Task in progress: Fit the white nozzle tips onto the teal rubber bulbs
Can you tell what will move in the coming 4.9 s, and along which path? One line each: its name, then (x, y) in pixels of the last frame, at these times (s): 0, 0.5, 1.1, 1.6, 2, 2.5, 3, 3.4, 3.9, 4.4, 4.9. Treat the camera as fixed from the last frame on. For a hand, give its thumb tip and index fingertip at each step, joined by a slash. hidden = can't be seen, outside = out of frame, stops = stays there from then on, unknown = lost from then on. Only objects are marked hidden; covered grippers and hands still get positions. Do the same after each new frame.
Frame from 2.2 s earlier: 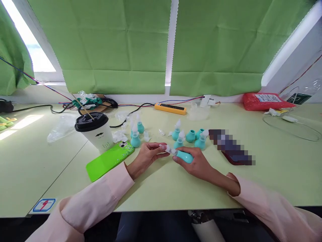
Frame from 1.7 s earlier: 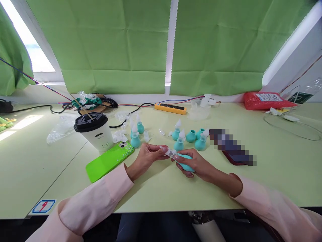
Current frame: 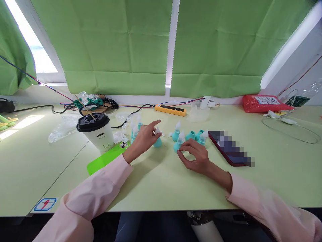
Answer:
teal rubber bulb with clear collar: (157, 142) (160, 133) (162, 125) stops
white nozzle tip: (157, 132) hidden hidden (160, 115) stops
clear plastic nozzle collar: (163, 134) (163, 134) (163, 134) (163, 134) (163, 134) (161, 135) (170, 157) (171, 156) (172, 158) (174, 156) (173, 156)
left hand: (160, 134)/(161, 121) (163, 119)/(165, 115) (162, 116)/(161, 108) (152, 134)/(156, 136) (154, 133)/(159, 131) (158, 135)/(164, 133) (166, 160)/(173, 155) (166, 156)/(167, 152) (168, 159)/(170, 158) (172, 160)/(176, 157) (172, 161)/(177, 153)
right hand: (180, 152)/(180, 153) (180, 155)/(180, 156) (179, 155)/(179, 156) (178, 156)/(179, 158) (178, 157)/(180, 159) (178, 156)/(180, 158) (173, 163)/(168, 151) (172, 158)/(170, 151) (173, 156)/(174, 151) (175, 153)/(179, 154) (175, 153)/(180, 153)

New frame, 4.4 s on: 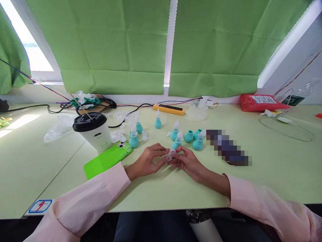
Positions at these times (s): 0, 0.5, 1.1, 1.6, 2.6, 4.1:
teal rubber bulb: (189, 136) (189, 136) (189, 136) (189, 136) (188, 136) (159, 158)
clear plastic nozzle collar: (172, 155) (171, 155) (171, 155) (174, 158) (172, 170) (173, 160)
left hand: (170, 159)/(174, 156) (170, 160)/(175, 152) (163, 157)/(172, 156) (164, 143)/(171, 141) (191, 129)/(194, 126) (170, 165)/(169, 160)
right hand: (173, 152)/(178, 153) (173, 152)/(178, 152) (173, 153)/(179, 152) (175, 158)/(177, 154) (173, 175)/(171, 169) (172, 162)/(168, 158)

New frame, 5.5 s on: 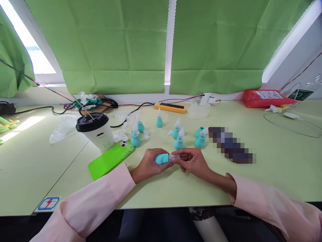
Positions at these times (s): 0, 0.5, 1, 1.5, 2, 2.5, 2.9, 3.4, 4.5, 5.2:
teal rubber bulb: (162, 159) (165, 162) (166, 161) (178, 163) (183, 163) (182, 157) (183, 158) (182, 159) (183, 163) (195, 169)
clear plastic nozzle collar: (174, 159) (174, 161) (176, 159) (182, 150) (177, 151) (173, 152) (174, 153) (173, 154) (174, 157) (178, 162)
white nozzle tip: (146, 132) (146, 132) (146, 132) (152, 136) (159, 141) (167, 147) (168, 147) (166, 149) (167, 153) (170, 162)
left hand: (174, 163)/(170, 159) (176, 168)/(171, 162) (173, 165)/(170, 154) (158, 141)/(164, 138) (152, 138)/(156, 140) (168, 146)/(168, 145) (171, 153)/(171, 148) (168, 151)/(168, 153) (168, 154)/(170, 153) (172, 168)/(176, 167)
right hand: (172, 162)/(171, 157) (173, 161)/(173, 161) (173, 152)/(173, 158) (179, 156)/(176, 152) (176, 155)/(171, 149) (172, 157)/(170, 155) (173, 158)/(171, 153) (171, 160)/(169, 158) (174, 161)/(170, 153) (178, 167)/(176, 171)

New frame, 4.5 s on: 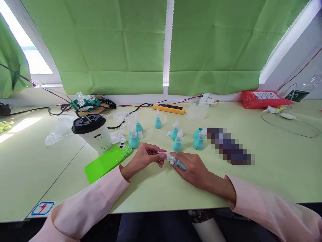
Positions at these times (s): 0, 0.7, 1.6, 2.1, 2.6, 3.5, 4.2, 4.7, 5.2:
teal rubber bulb: (181, 165) (193, 172) (184, 167) (201, 134) (187, 126) (186, 132) stops
clear plastic nozzle collar: (172, 160) (176, 166) (174, 164) (203, 117) (189, 117) (188, 124) stops
white nozzle tip: (165, 156) (168, 165) (166, 161) (203, 104) (192, 111) (189, 119) stops
teal rubber bulb: (197, 133) (197, 133) (197, 133) (197, 133) (197, 133) (198, 134) (180, 170) (172, 160) (172, 159)
white nozzle tip: (169, 134) (169, 134) (169, 134) (169, 134) (170, 134) (159, 137) (152, 149) stops
left hand: (166, 157)/(168, 155) (170, 171)/(174, 170) (169, 168)/(173, 160) (164, 138)/(169, 131) (170, 133)/(174, 132) (157, 139)/(164, 134) (156, 139)/(158, 137) (155, 145)/(160, 143) (153, 142)/(157, 141)
right hand: (172, 163)/(168, 155) (176, 170)/(174, 174) (172, 169)/(171, 172) (200, 121)/(194, 119) (187, 120)/(187, 115) (204, 137)/(195, 133) (185, 177)/(176, 163) (173, 166)/(170, 153) (175, 164)/(170, 151)

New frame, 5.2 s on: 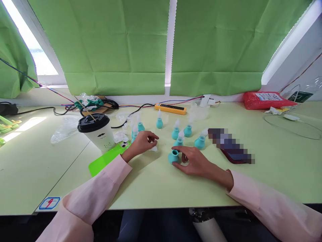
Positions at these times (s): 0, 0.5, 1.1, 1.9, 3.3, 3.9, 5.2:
teal rubber bulb: (174, 157) (176, 157) (176, 157) (180, 155) stops
clear plastic nozzle collar: hidden hidden hidden (167, 159) (172, 161) (171, 162) (173, 160)
left hand: (155, 141)/(159, 141) (149, 127)/(152, 128) (149, 136)/(153, 139) (170, 159)/(170, 160) (165, 159)/(169, 157) (167, 161)/(168, 160) (167, 170)/(177, 157)
right hand: (176, 163)/(172, 150) (177, 163)/(175, 151) (176, 162)/(176, 154) (173, 170)/(170, 164) (175, 166)/(175, 154) (174, 167)/(174, 156) (176, 166)/(178, 159)

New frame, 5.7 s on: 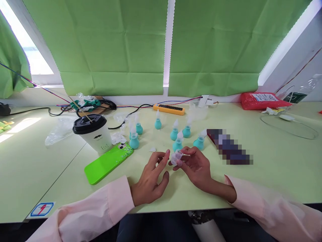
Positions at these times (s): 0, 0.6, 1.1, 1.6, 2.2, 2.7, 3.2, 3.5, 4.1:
teal rubber bulb: (178, 152) (177, 156) (163, 160) (159, 165) (160, 165) (165, 156) (172, 168) (181, 164) (182, 161)
white nozzle tip: (153, 150) (153, 150) (153, 150) (153, 150) (153, 150) (155, 152) (157, 153) (158, 154) (162, 152)
clear plastic nozzle collar: (177, 158) (185, 144) (178, 155) (174, 163) (172, 162) (179, 151) (174, 156) (171, 158) (170, 156)
left hand: (167, 174)/(173, 152) (179, 165)/(177, 144) (165, 167)/(170, 158) (171, 172)/(170, 167) (171, 169)/(170, 163) (167, 161)/(168, 147) (156, 152)/(159, 149) (165, 157)/(159, 153) (162, 155)/(164, 147)
right hand: (178, 163)/(184, 157) (186, 150)/(187, 137) (180, 161)/(182, 151) (178, 169)/(171, 161) (173, 168)/(169, 163) (173, 161)/(172, 155) (172, 165)/(169, 161) (172, 163)/(169, 162) (173, 162)/(171, 155)

